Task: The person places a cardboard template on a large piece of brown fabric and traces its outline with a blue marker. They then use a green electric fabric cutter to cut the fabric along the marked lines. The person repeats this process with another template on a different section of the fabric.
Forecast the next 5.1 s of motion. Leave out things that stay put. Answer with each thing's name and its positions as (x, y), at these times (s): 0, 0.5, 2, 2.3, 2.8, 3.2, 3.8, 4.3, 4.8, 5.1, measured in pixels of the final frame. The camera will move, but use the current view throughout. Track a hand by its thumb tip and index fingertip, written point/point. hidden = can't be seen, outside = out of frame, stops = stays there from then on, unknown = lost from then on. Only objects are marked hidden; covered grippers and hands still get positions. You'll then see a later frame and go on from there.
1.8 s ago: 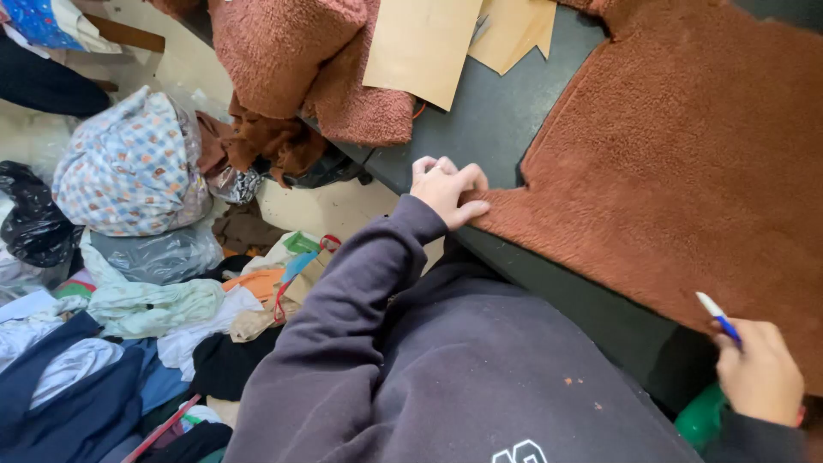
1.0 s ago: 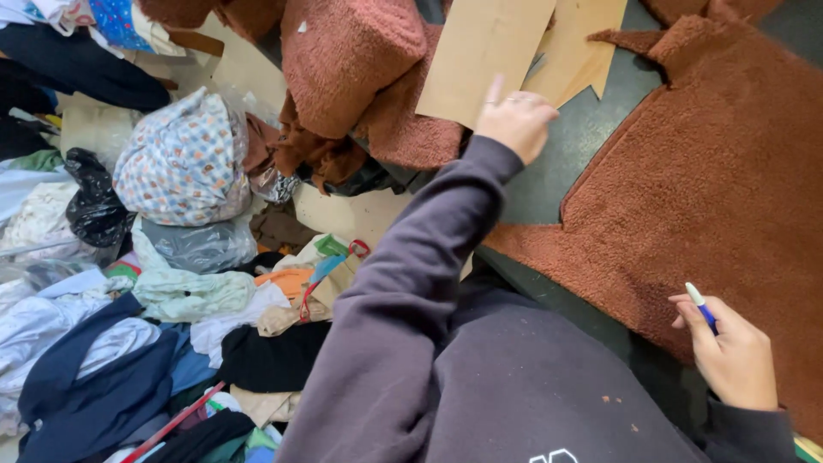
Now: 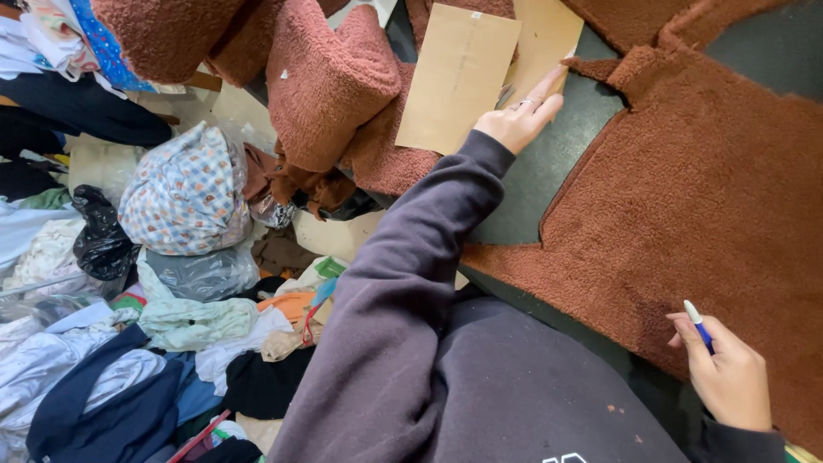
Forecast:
notched cardboard template: (543, 45) (564, 141) (704, 240) (700, 226) (672, 219) (623, 227) (586, 241) (586, 218) (571, 236) (616, 234)
blue pen with white cap: (698, 325) (703, 322) (787, 271) (776, 259) (749, 250) (716, 276) (645, 253) (570, 245) (678, 279) (723, 293)
large brown fleece fabric piece: (688, 219) (688, 219) (800, 190) (572, 210) stops
left hand: (530, 107)/(553, 95) (492, 150)/(492, 155) (657, 139)/(697, 109) (573, 111)/(586, 71) (646, 323)/(669, 272) (641, 338)/(661, 281) (637, 307)/(639, 260) (625, 302)/(627, 258) (543, 279)/(548, 244) (553, 275)/(559, 238)
right hand: (681, 322)/(678, 317) (678, 315)/(656, 313) (745, 275)/(768, 261) (736, 263)/(759, 247) (712, 254)/(737, 237) (703, 256)/(699, 245) (645, 254)/(636, 253) (548, 261)/(548, 261) unknown

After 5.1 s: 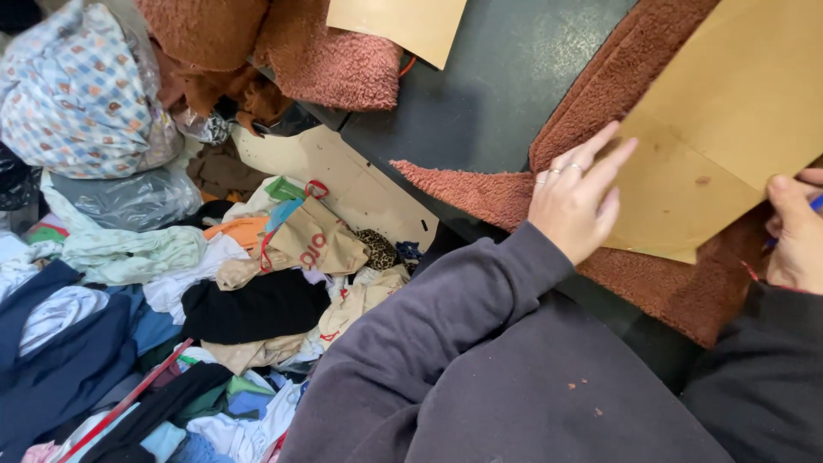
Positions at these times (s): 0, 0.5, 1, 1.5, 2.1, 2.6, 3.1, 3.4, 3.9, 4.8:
notched cardboard template: (714, 129) (706, 131) (682, 111) (667, 142) (748, 127) stops
blue pen with white cap: (810, 208) (800, 198) (679, 150) (694, 79) (662, 142) (745, 37) outside outside outside outside
left hand: (610, 192)/(630, 139) (618, 207)/(641, 151) (644, 231)/(677, 200) (650, 234)/(680, 190) (645, 242)/(662, 208) (657, 241)/(690, 192) (761, 133)/(792, 56) (779, 97)/(805, 30) (779, 97)/(809, 29) (786, 106)/(782, 52)
right hand: (778, 183)/(796, 176) (768, 185)/(769, 172) (666, 159)/(662, 155) (660, 96)/(662, 103) (623, 157)/(619, 153) (706, 55)/(704, 59) outside outside outside outside

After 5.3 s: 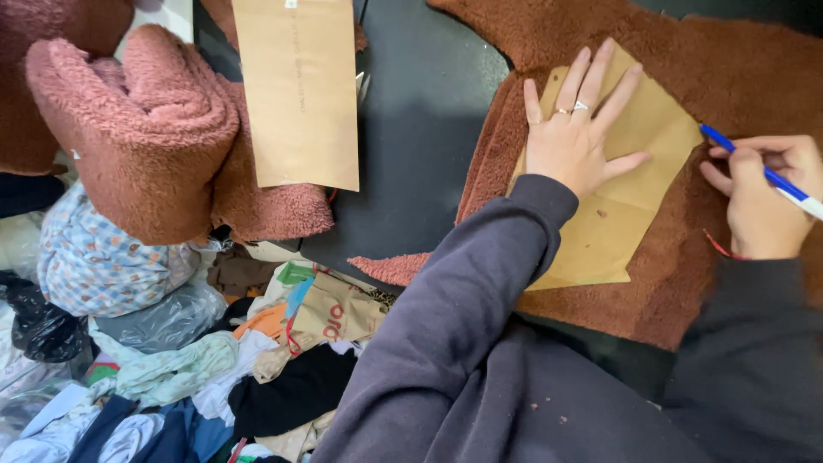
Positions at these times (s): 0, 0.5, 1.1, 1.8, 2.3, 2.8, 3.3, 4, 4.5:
blue pen with white cap: (765, 172) (712, 101) (684, 200) (635, 267) (672, 301) (654, 324) (692, 295) (676, 242) (591, 260)
left hand: (646, 160)/(634, 71) (647, 163)/(637, 71) (635, 170)/(672, 136) (637, 168)/(687, 135) (595, 255)/(631, 203) (600, 278)/(625, 206) (555, 272)/(582, 222) (501, 276)/(527, 241) (504, 274)/(526, 239)
right hand: (743, 143)/(745, 143) (688, 90)/(684, 83) (694, 187)/(699, 166) (644, 240)/(647, 231) (654, 289)/(645, 283) (630, 303)/(626, 299) (639, 300)/(639, 291) (625, 277)/(620, 268) (548, 303)/(539, 290)

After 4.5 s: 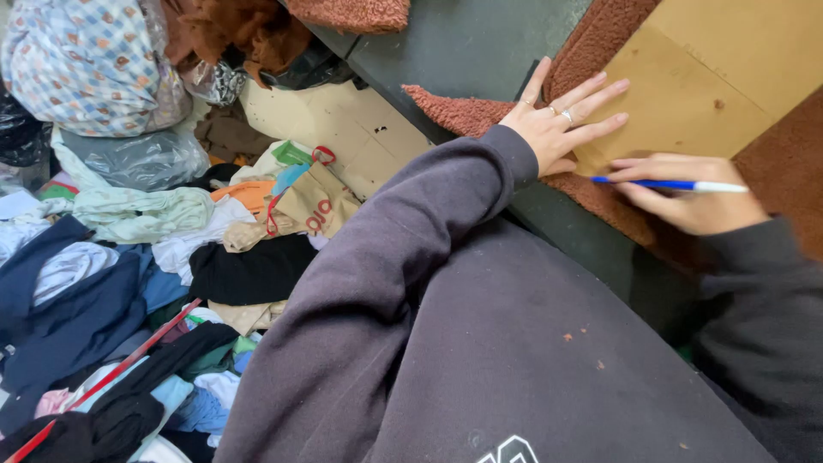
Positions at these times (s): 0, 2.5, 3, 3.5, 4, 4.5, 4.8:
notched cardboard template: (707, 77) (732, 39) (732, 45) outside outside stops
blue pen with white cap: (669, 184) hidden outside stops
green electric fabric cutter: (780, 350) (780, 350) (753, 374) (654, 386) (514, 342) (465, 138) (481, 102)
left hand: (568, 173)/(628, 119) (605, 101)/(604, 61) (629, 91)/(598, 80) outside (512, 151)/(533, 139) (508, 135)/(529, 135) (511, 127)/(532, 129)

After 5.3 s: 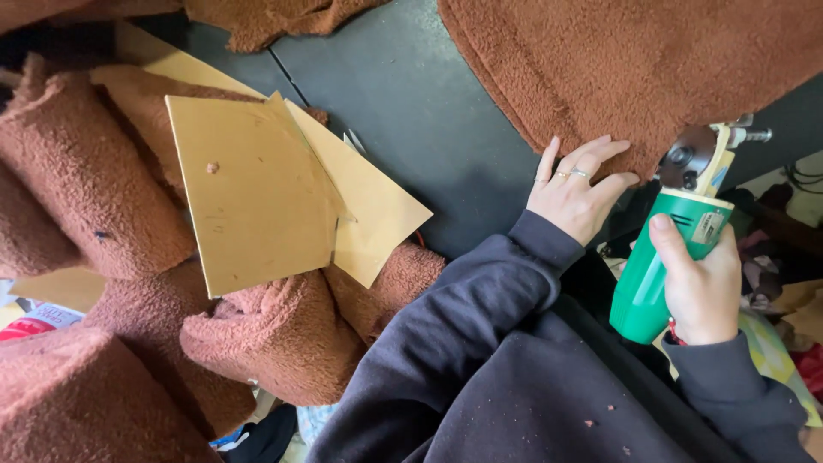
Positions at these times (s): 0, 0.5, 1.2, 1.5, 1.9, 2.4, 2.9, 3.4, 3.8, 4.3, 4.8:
green electric fabric cutter: (676, 242) (698, 187) (745, 111) (809, 78) outside outside outside outside outside outside outside
left hand: (620, 193)/(631, 181) (616, 195)/(629, 182) (618, 193)/(630, 180) (618, 195)/(631, 183) (664, 211)/(646, 197) (756, 107)/(803, 57) (762, 104)/(817, 42) (756, 103)/(807, 47) (754, 109)/(794, 56) (747, 102)/(785, 54) (739, 104)/(772, 60)
right hand: (660, 221)/(671, 216) (693, 171)/(699, 167) (756, 85)/(746, 91) (794, 56)/(778, 67) outside outside outside outside outside outside outside

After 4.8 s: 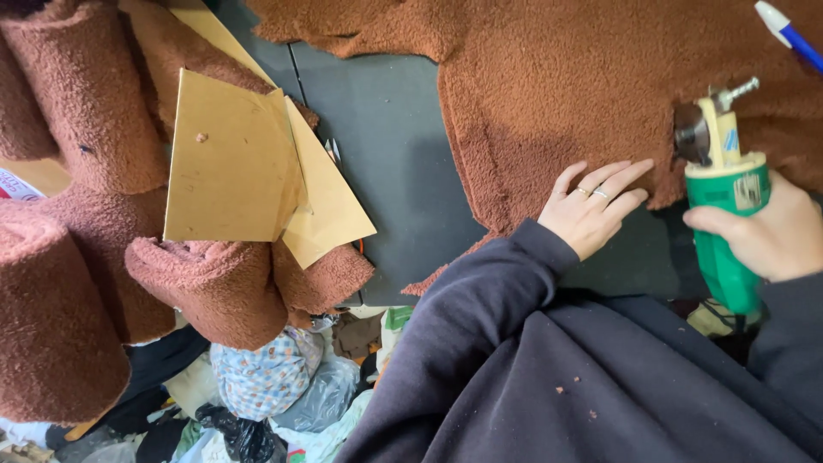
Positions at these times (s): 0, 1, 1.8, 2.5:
green electric fabric cutter: (725, 199) (752, 345) (684, 233) (691, 189)
left hand: (615, 218)/(641, 194) (656, 171)/(683, 144) (581, 196)/(610, 166) (583, 197)/(613, 168)
right hand: (695, 214)/(721, 194) (724, 376)/(723, 330) (656, 247)/(677, 224) (656, 194)/(673, 179)

